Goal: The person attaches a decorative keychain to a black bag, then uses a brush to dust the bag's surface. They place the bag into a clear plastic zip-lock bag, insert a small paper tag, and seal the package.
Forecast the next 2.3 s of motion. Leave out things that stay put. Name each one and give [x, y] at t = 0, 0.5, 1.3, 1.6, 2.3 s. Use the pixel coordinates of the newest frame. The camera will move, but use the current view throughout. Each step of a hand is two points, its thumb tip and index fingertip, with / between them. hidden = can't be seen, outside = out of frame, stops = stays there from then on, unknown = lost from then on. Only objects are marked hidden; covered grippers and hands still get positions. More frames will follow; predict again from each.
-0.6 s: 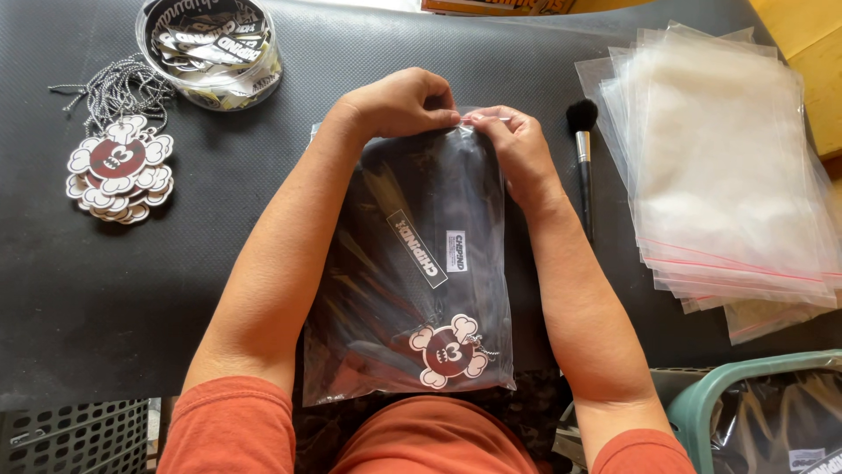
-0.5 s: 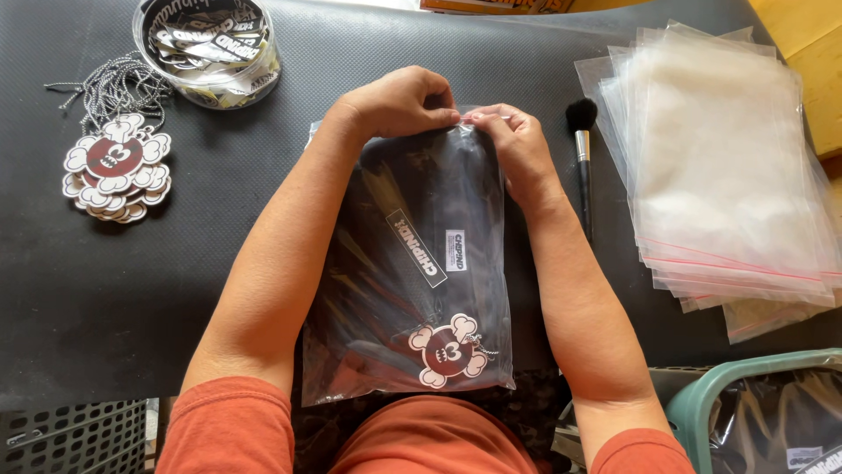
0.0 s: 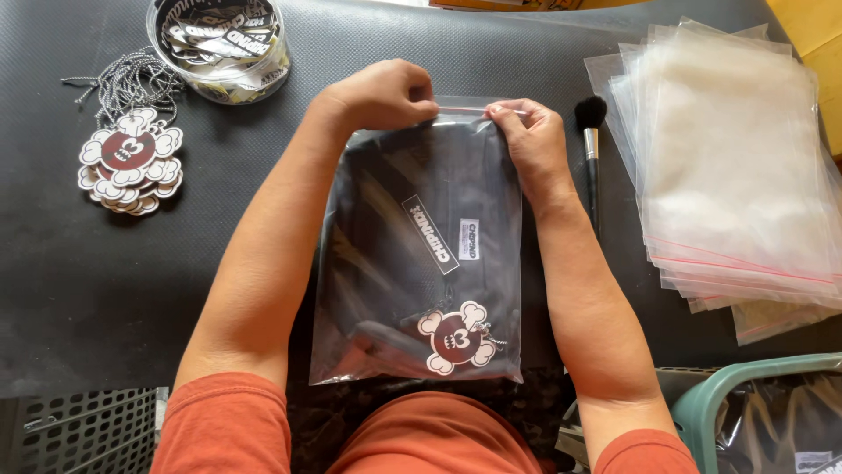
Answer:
clear zip-lock package containing a black bag and keychain: [421, 242] [424, 232] [426, 222] stops
black dusting brush with silver band: [592, 157] [592, 157] [593, 161] [593, 162] [491, 213]
left hand: [431, 109]/[422, 116] [405, 97]/[396, 99] [364, 91]/[365, 56] [384, 106]/[380, 104] [356, 117]/[339, 90]
right hand: [491, 107]/[487, 109] [491, 100]/[491, 101] [555, 106]/[564, 94] [568, 192]/[600, 161] [511, 214]/[492, 201]

